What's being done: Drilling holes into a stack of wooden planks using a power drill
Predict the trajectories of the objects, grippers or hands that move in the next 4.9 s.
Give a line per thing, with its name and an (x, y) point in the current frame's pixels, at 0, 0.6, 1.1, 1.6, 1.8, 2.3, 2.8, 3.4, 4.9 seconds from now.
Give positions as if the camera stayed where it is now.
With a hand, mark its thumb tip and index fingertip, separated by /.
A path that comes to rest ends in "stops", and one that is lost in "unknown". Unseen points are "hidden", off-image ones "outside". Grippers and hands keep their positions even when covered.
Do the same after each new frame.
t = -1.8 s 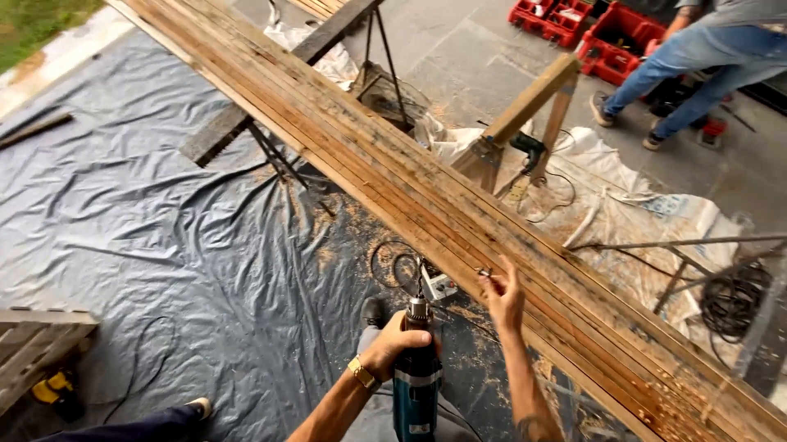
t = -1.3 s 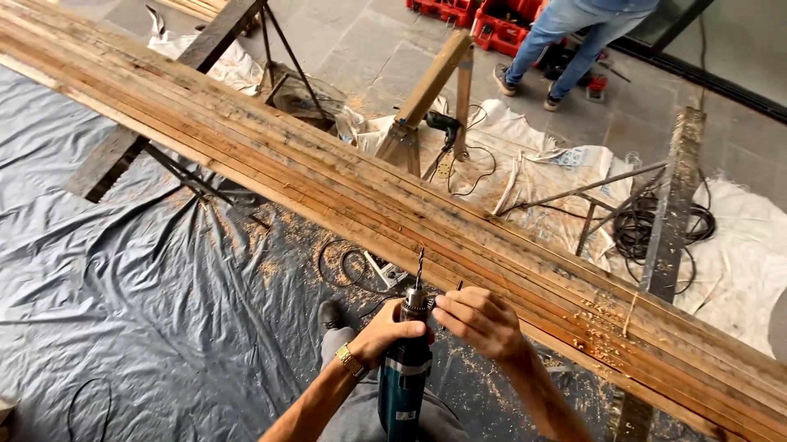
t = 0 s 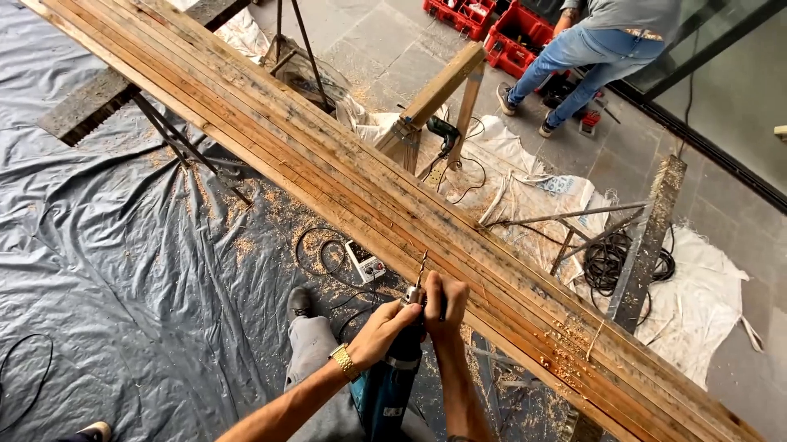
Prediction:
teal power drill: (397, 366) (401, 375) (400, 374) (411, 378) (431, 371) (438, 384) (410, 403) (396, 407) (353, 360)
small metal chuck key: hidden (435, 306) (469, 326) (459, 322) hidden hidden hidden hidden hidden
left hand: (419, 306)/(415, 327) (430, 314)/(432, 321) (432, 328)/(431, 326) (446, 325)/(447, 337) (470, 309)/(466, 324) (478, 339)/(475, 350) (431, 356)/(436, 346) (406, 346)/(412, 350) (301, 297)/(332, 305)
right hand: (431, 275)/(431, 304) (436, 307)/(440, 312) (489, 322)/(478, 333) (469, 323)/(464, 323) (473, 320)/(480, 305) (500, 315)/(497, 342) (466, 323)/(456, 345) (452, 351)/(449, 346) (427, 356)/(428, 363)

